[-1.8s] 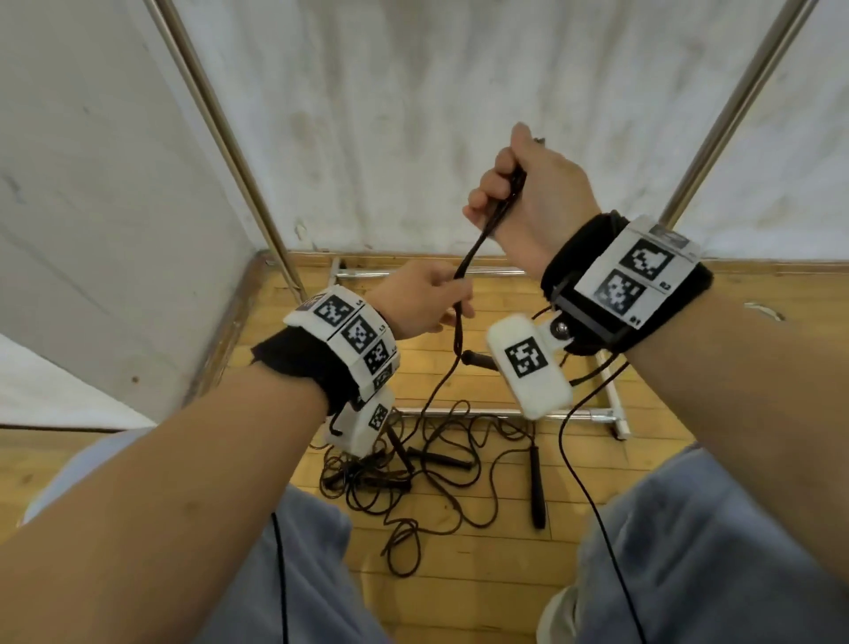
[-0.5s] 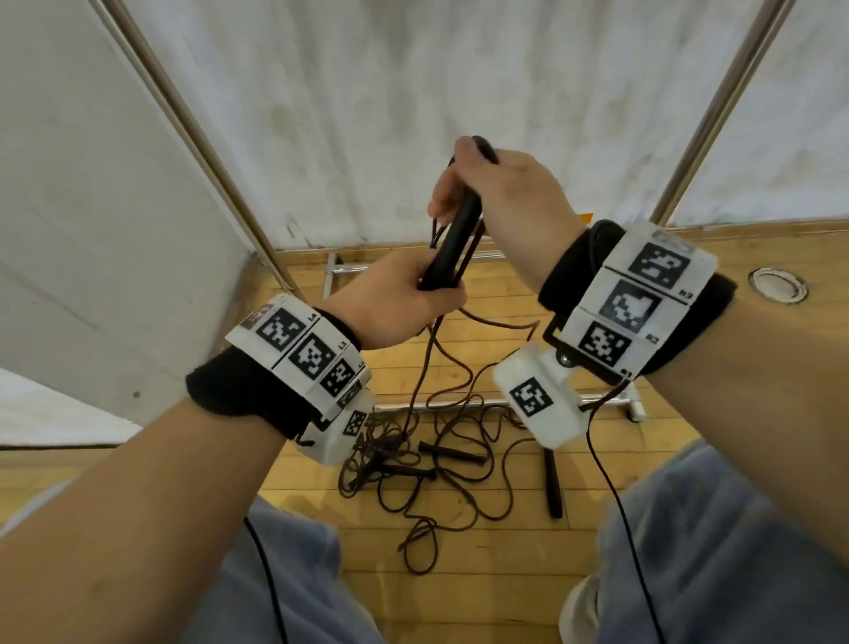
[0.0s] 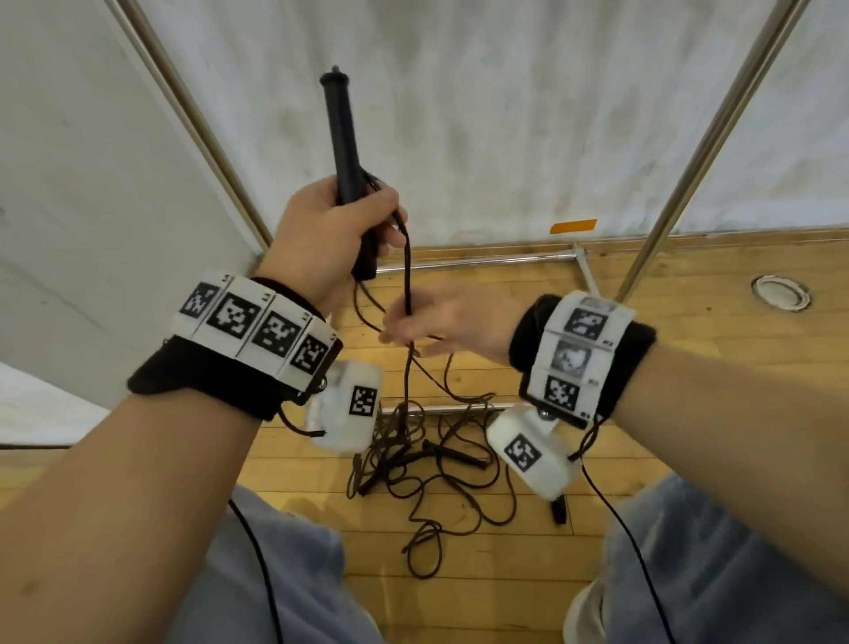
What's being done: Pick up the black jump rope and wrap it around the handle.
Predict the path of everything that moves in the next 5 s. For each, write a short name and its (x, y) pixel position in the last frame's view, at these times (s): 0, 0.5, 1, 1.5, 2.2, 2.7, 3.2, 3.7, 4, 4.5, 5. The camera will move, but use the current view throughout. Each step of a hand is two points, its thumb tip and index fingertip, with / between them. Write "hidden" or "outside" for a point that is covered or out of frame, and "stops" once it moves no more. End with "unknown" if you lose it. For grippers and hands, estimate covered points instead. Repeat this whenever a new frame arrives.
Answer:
black jump rope: (350, 186) (386, 227) (386, 197) (276, 183) (389, 196) (315, 181) (433, 246) (387, 204) (427, 250) stops
left hand: (388, 192)/(389, 196) (410, 265)/(407, 256) (420, 208)/(419, 213) (303, 170)/(316, 190) (419, 202)/(418, 214) (345, 175)/(346, 196) (451, 267)/(434, 282) (416, 197)/(412, 223) (459, 273)/(429, 260) (442, 279)/(448, 265) (436, 288)/(426, 244)
right hand: (384, 331)/(377, 331) (462, 190)/(451, 198) (470, 230)/(453, 209) (421, 313)/(422, 334) (462, 232)/(450, 219) (448, 270)/(446, 299) (548, 110)/(525, 136) (415, 301)/(420, 323) (469, 192)/(461, 213) (468, 180)/(459, 224) (486, 165)/(477, 190)

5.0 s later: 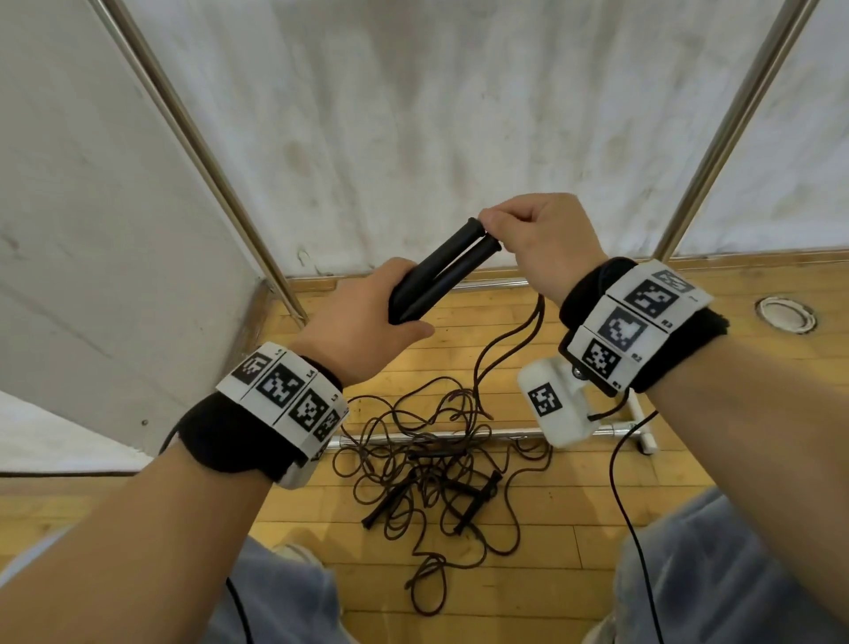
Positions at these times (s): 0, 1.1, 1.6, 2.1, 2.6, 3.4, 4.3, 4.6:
black jump rope: (427, 283) (347, 216) (305, 208) (393, 294) (435, 337) (396, 256) (403, 324) (434, 329)
left hand: (436, 321)/(426, 277) (373, 221)/(383, 231) (334, 215)/(332, 220) (424, 335)/(381, 331) (415, 357)/(427, 334) (409, 294)/(392, 264) (402, 329)/(388, 306) (420, 350)/(416, 322)
right hand: (483, 202)/(475, 227) (412, 295)/(400, 327) (395, 333)/(417, 360) (452, 241)/(459, 277) (457, 248)/(482, 270) (424, 297)/(424, 334) (398, 301)/(428, 338) (447, 251)/(469, 276)

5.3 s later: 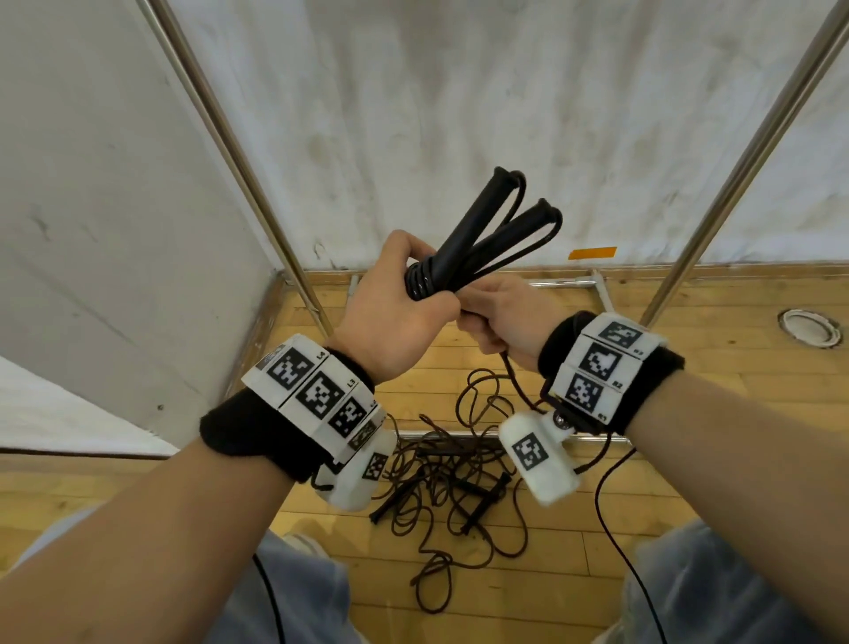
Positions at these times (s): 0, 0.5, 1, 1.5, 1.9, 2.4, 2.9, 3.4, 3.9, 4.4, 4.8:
black jump rope: (440, 270) (385, 256) (429, 336) (463, 334) (457, 323) (436, 272) (411, 253) (422, 330) (452, 321) (430, 264) (404, 251)
left hand: (454, 302)/(437, 267) (392, 273)/(382, 246) (445, 331)/(433, 322) (463, 344)/(456, 339) (461, 341)/(457, 334) (452, 293)/(447, 282) (423, 257)/(415, 244) (430, 331)/(417, 328) (462, 341)/(464, 330) (450, 284)/(453, 273) (422, 261)/(408, 250)
right hand: (450, 288)/(443, 307) (428, 315)/(445, 350) (426, 312)/(437, 344) (467, 251)/(496, 286) (479, 257)/(501, 296) (453, 284)/(460, 311) (439, 308)/(436, 330) (423, 325)/(436, 360) (464, 256)/(487, 290) (461, 274)/(460, 294) (426, 321)/(443, 342)

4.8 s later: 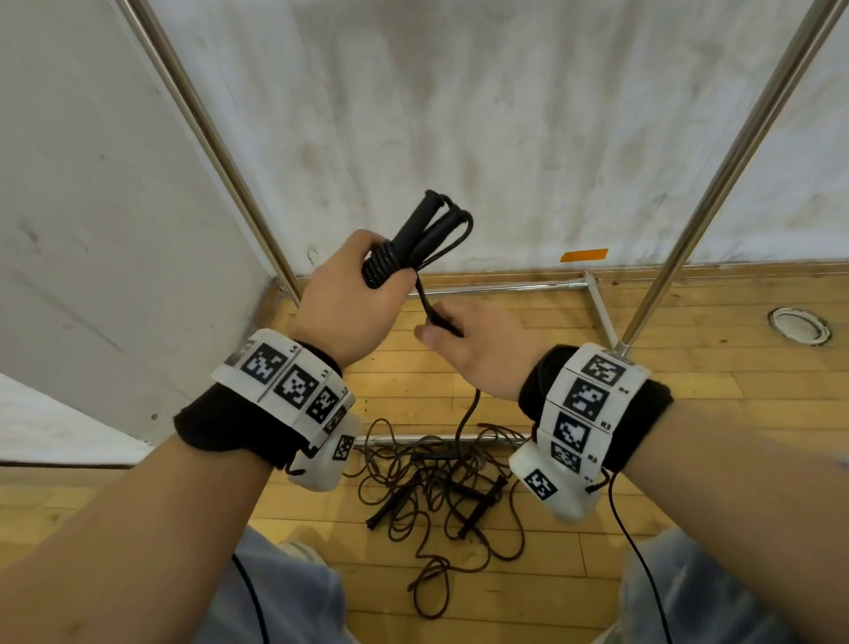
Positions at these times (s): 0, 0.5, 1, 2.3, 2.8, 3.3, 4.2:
black jump rope: (393, 258) (401, 285) (449, 333) (412, 259) (410, 293) (444, 327) (425, 269)
left hand: (411, 267)/(397, 257) (397, 295)/(394, 262) (466, 345)/(447, 333) (431, 261)/(426, 256) (413, 305)/(396, 291) (474, 340)/(457, 322) (451, 267)/(442, 276)
right hand: (416, 326)/(433, 347) (430, 326)/(446, 349) (440, 264)/(462, 290) (442, 278)/(434, 301) (431, 314)/(455, 342) (436, 287)/(450, 308) (456, 267)/(441, 278)

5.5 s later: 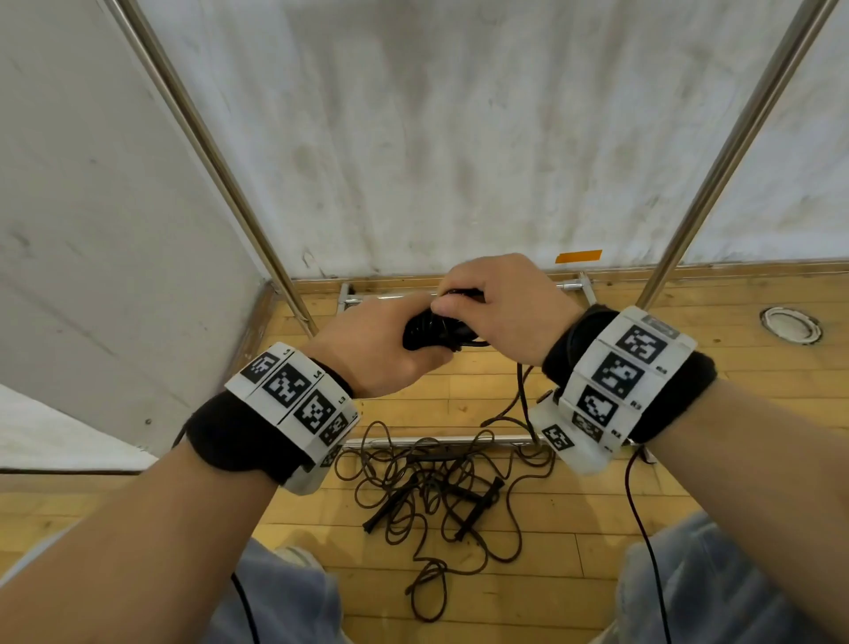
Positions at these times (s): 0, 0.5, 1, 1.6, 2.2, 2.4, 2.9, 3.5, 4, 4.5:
black jump rope: (430, 331) (444, 307) (388, 268) (450, 328) (385, 275) (393, 291) (446, 342) (420, 269) (411, 269) (417, 288)
left hand: (458, 349)/(457, 318) (479, 326)/(470, 311) (412, 276)/(390, 271) (489, 354)/(458, 343) (415, 282)/(384, 281) (416, 301)/(385, 296) (484, 365)/(458, 352) (458, 277)/(444, 289) (443, 273)/(410, 294) (446, 306)/(441, 262)
right hand: (429, 295)/(432, 311) (451, 255)/(461, 283) (436, 304)/(458, 332) (444, 275)/(448, 292) (428, 325)/(439, 348) (439, 320)/(449, 336) (435, 308)/(438, 317) (448, 253)/(432, 275) (457, 282)/(452, 304) (462, 268)/(442, 287)

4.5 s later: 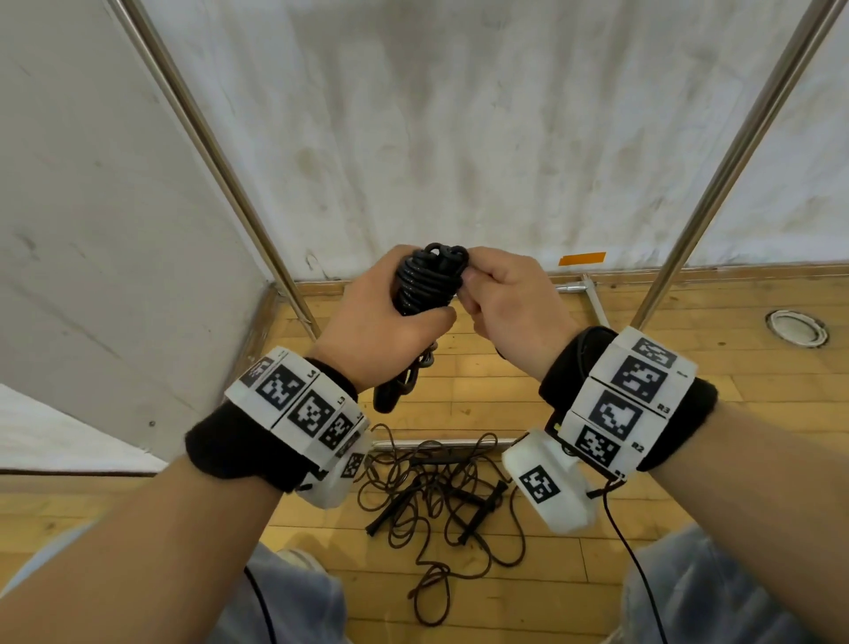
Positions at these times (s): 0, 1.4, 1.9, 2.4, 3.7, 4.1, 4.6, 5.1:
black jump rope: (422, 292) (422, 329) (422, 334) (422, 340) (420, 347) (420, 347) (415, 345) (430, 357)
left hand: (451, 310)/(446, 266) (459, 290)/(416, 252) (443, 266)/(425, 259) (423, 276)/(426, 266) (431, 275)/(427, 272) (430, 276)/(437, 278) (419, 239)/(451, 281) (440, 255)/(470, 297)
right hand: (467, 272)/(448, 292) (455, 300)/(440, 308) (449, 288)/(433, 294) (448, 285)/(448, 301) (443, 290)/(447, 314) (438, 278)/(451, 266) (438, 281)/(436, 268) (459, 286)/(470, 285)

